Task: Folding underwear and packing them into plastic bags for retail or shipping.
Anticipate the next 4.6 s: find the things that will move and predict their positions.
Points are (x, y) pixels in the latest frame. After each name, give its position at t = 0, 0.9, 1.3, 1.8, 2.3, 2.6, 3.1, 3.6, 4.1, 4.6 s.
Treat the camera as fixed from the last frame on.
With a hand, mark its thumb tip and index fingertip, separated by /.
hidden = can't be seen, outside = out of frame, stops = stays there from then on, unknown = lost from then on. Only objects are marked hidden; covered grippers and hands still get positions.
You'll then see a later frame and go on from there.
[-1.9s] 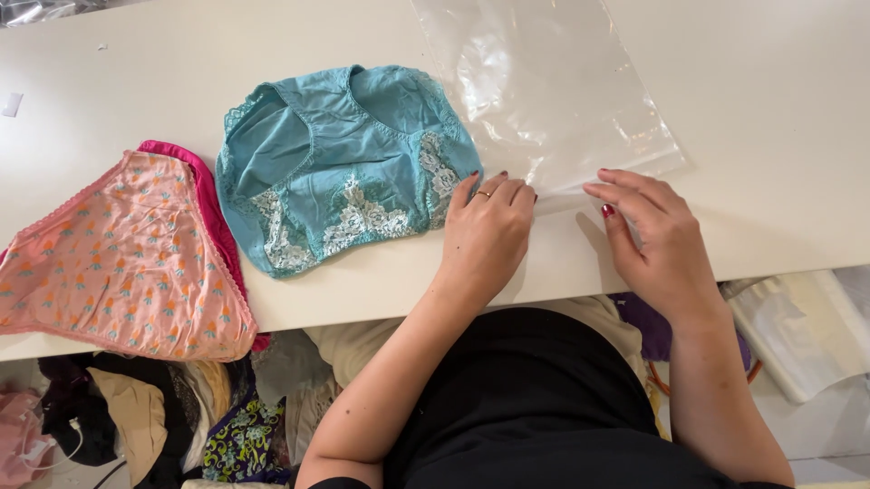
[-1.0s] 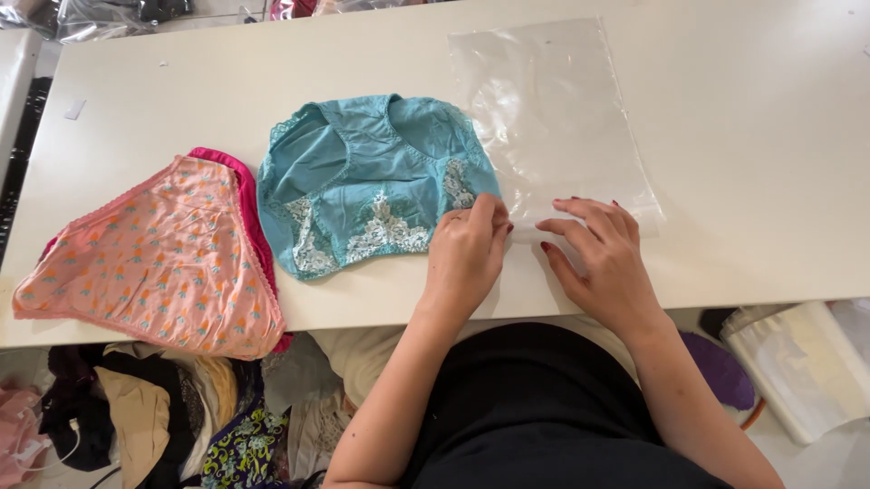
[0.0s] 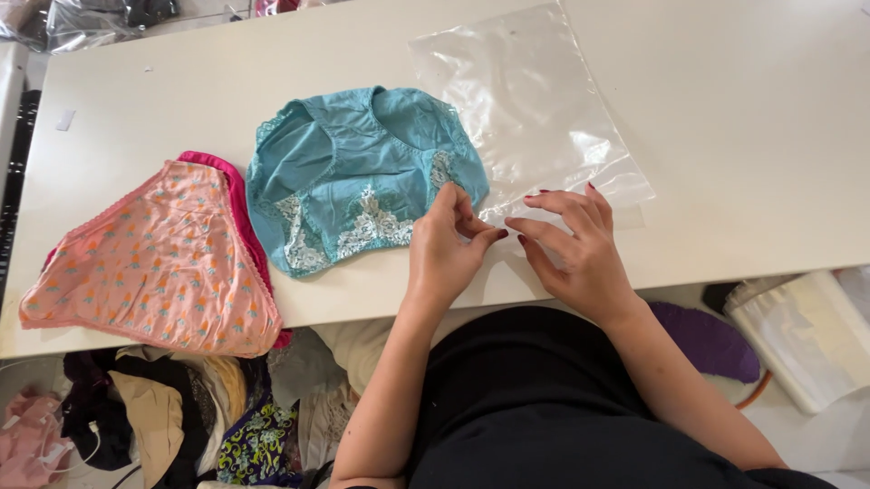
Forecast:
clear plastic bag: (530, 115) (512, 116) (540, 112) (550, 116) (543, 108) (555, 101) (560, 89) (665, 108) stops
teal lace underwear: (364, 177) (364, 177) (364, 177) (364, 177) (364, 177) (364, 177) (364, 177) (363, 177) (359, 211) (368, 56)
left hand: (502, 237)/(471, 222) (504, 207)/(501, 230) (498, 203)/(512, 192) (535, 199)/(568, 179) (508, 219)/(536, 175) (426, 226)/(426, 188) (434, 241)/(419, 201) (294, 278)/(292, 265) (233, 267)/(270, 273) (127, 59)/(133, 77)
right hand: (523, 238)/(510, 227) (531, 228)/(544, 213) (569, 227)/(577, 229) (527, 218)/(570, 188) (526, 212)/(576, 125) (547, 199)/(553, 157) (543, 230)/(545, 182) (498, 238)/(499, 211) (474, 188)/(435, 157) (621, 8)/outside

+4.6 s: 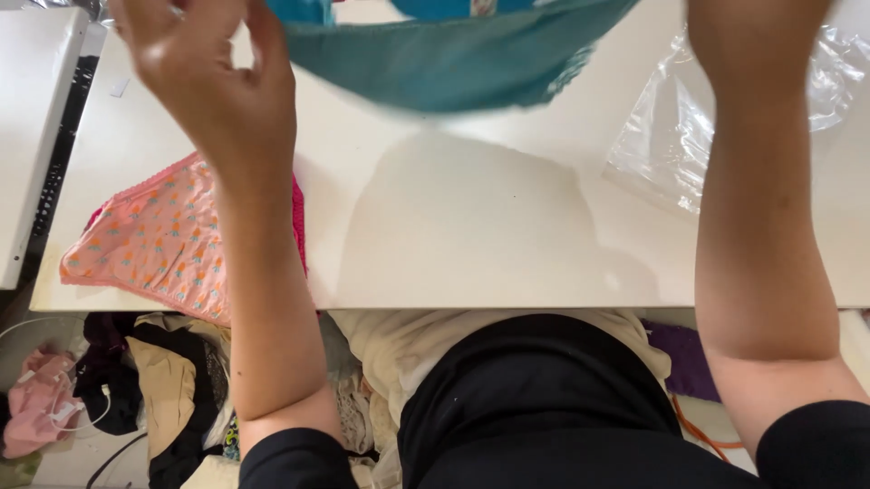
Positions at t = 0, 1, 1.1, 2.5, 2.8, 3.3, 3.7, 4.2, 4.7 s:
teal lace underwear: (442, 48) (458, 159) (457, 161) (458, 213) (464, 208) (482, 162) (486, 163) (486, 166) (496, 178)
left hand: (238, 22)/(243, 40) (455, 261)/(453, 213) (495, 279)/(488, 219) (423, 301)/(413, 297) (420, 283)/(411, 272) (411, 200)/(409, 187) (419, 108)/(420, 92) (447, 98)/(447, 87) (450, 200)/(452, 188)
right hand: (703, 21)/outside (546, 261)/(535, 241) (541, 257)/(532, 239) (525, 247)/(529, 232) (479, 302)/(472, 266) (475, 278)/(466, 211) (454, 293)/(439, 230) (453, 294)/(434, 236) (451, 293)/(439, 241)

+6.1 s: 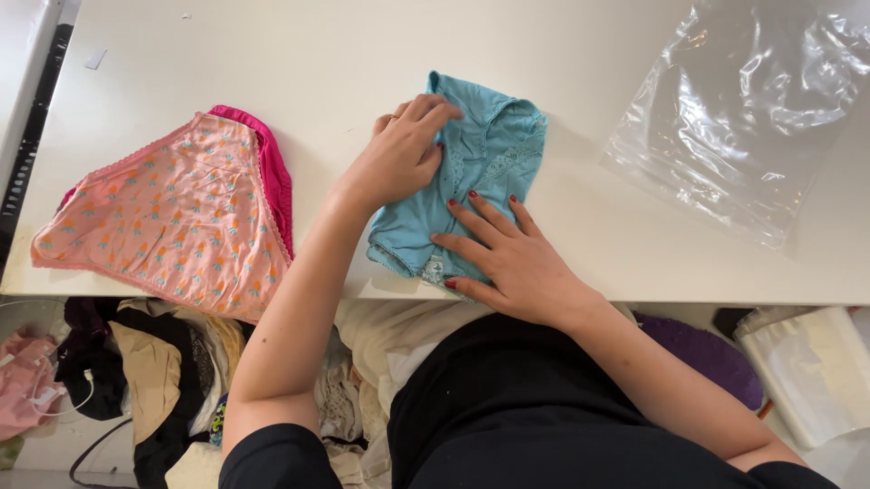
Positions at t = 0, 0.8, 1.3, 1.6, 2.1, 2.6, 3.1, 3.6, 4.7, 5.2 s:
teal lace underwear: (462, 179) (454, 188) (461, 185) (461, 183) (462, 183) (464, 182) (466, 182) (480, 209) (475, 200) (490, 232)
left hand: (435, 152)/(452, 128) (395, 308)/(414, 240) (397, 256)/(401, 254) (410, 206)/(414, 199) (422, 208)/(399, 154) (436, 232)/(413, 202) (416, 226)/(424, 212) (411, 207)/(386, 179) (489, 234)/(458, 180) (501, 254)/(476, 180)
right hand: (447, 282)/(439, 240) (465, 318)/(447, 243) (495, 268)/(494, 249) (507, 214)/(509, 218) (509, 209)/(519, 171) (484, 263)/(494, 209) (519, 234)/(512, 214) (542, 176)/(544, 153) (477, 234)/(466, 180) (479, 246)/(491, 188)

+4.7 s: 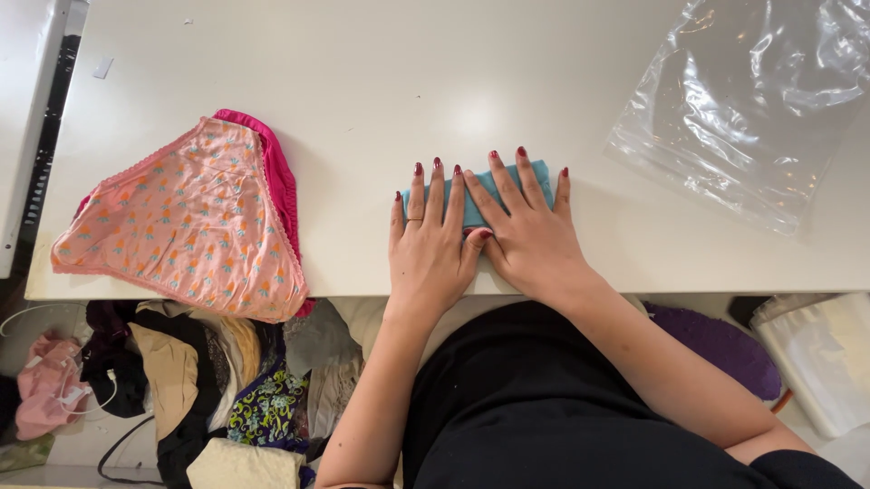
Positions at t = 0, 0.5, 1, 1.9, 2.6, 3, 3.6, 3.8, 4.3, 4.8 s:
clear plastic bag: (741, 101) (741, 101) (741, 101) (527, 69) (469, 91) (489, 89) (527, 100) (524, 94) (515, 99) (509, 103)
teal lace underwear: (476, 197) (492, 229) (519, 272) (521, 245) (545, 227) (546, 187) (539, 125) (532, 126) (523, 120) (495, 58)
left hand: (491, 232)/(459, 177) (503, 252)/(476, 177) (617, 202)/(634, 180) (469, 116)/(464, 125) (458, 192)/(487, 132) (480, 213)/(513, 151) (499, 216)/(534, 168) (494, 214)/(525, 162) (491, 213)/(526, 169) (481, 216)/(525, 172)
right hand: (479, 232)/(466, 177) (482, 243)/(493, 185) (490, 253)/(518, 198) (515, 248)/(529, 226) (559, 203)/(532, 181) (559, 172)/(543, 155) (540, 142)/(549, 139) (542, 205)/(553, 156) (507, 196)/(499, 155) (437, 125)/(446, 64)

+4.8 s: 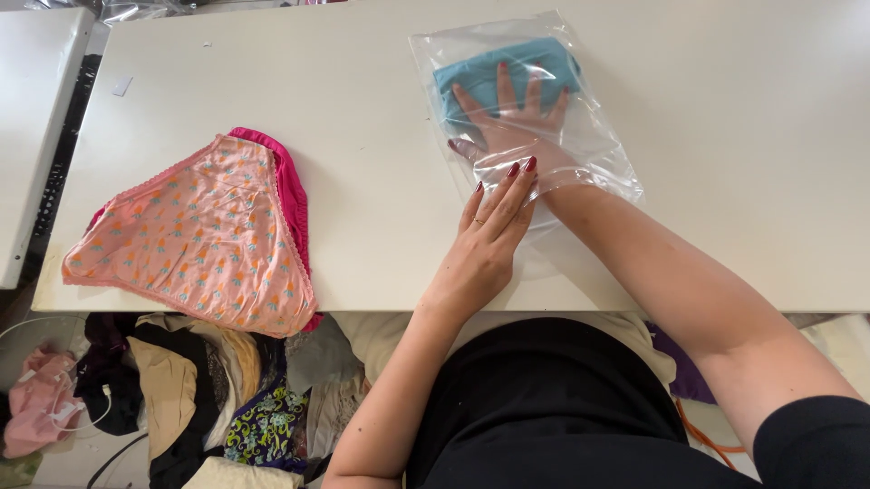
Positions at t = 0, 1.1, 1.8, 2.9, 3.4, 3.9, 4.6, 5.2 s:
clear plastic bag: (521, 122) (510, 114) (533, 111) (611, 106) stops
teal lace underwear: (506, 82) (556, 38) stops
peach patterned underwear: (201, 238) (201, 238) (201, 238) (417, 204) (407, 208) (363, 174) (327, 210) (327, 210)
hot pink leopard-panel underwear: (294, 190) (294, 190) (294, 190) (515, 206) (515, 212) (465, 228) (482, 224) (455, 241)
left hand: (490, 230)/(534, 188) (489, 229)/(522, 196) (345, 266)/(287, 246) (503, 264)/(487, 227) (511, 177)/(493, 173) (230, 91)/(247, 103) (428, 170)/(416, 131) (344, 194)/(322, 173)
right hand: (448, 143)/(457, 86) (480, 199)/(484, 135) (540, 232)/(536, 179) (551, 224)/(533, 184) (520, 232)/(515, 217) (534, 223)/(523, 202) (569, 175)/(570, 144) (544, 220)/(518, 182)

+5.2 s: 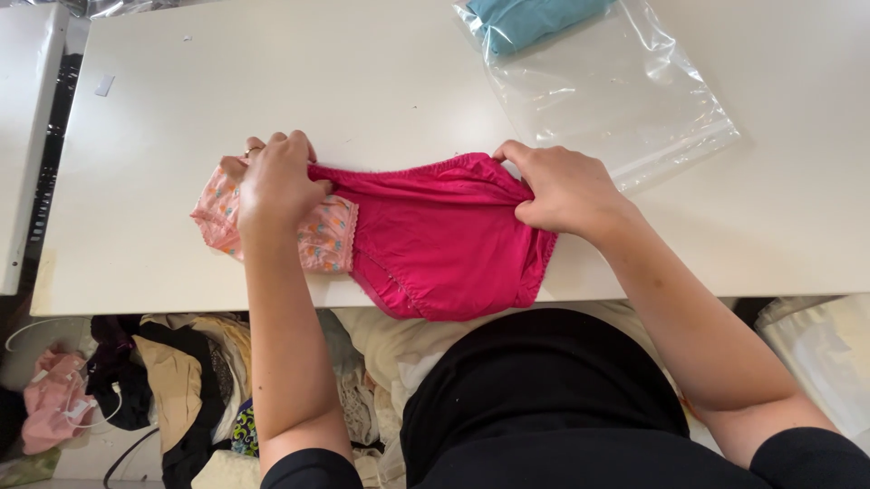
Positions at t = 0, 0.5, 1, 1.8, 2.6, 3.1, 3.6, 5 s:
hot pink leopard-panel underwear: (446, 234) (440, 215) (169, 24) (408, 160) (427, 178) (434, 174) (438, 174) (445, 203)
left hand: (330, 189)/(307, 169) (283, 133)/(298, 125) (143, 98)/(158, 77) (431, 278)/(432, 275) (339, 214)/(342, 199) (380, 179)/(370, 149) (429, 263)/(417, 213) (409, 280)/(398, 259)
right hand: (532, 211)/(506, 171) (480, 130)/(480, 126) outside (485, 236)/(487, 224) (509, 249)/(510, 237) (530, 213)/(536, 187) (479, 255)/(470, 208) (434, 273)/(433, 248)

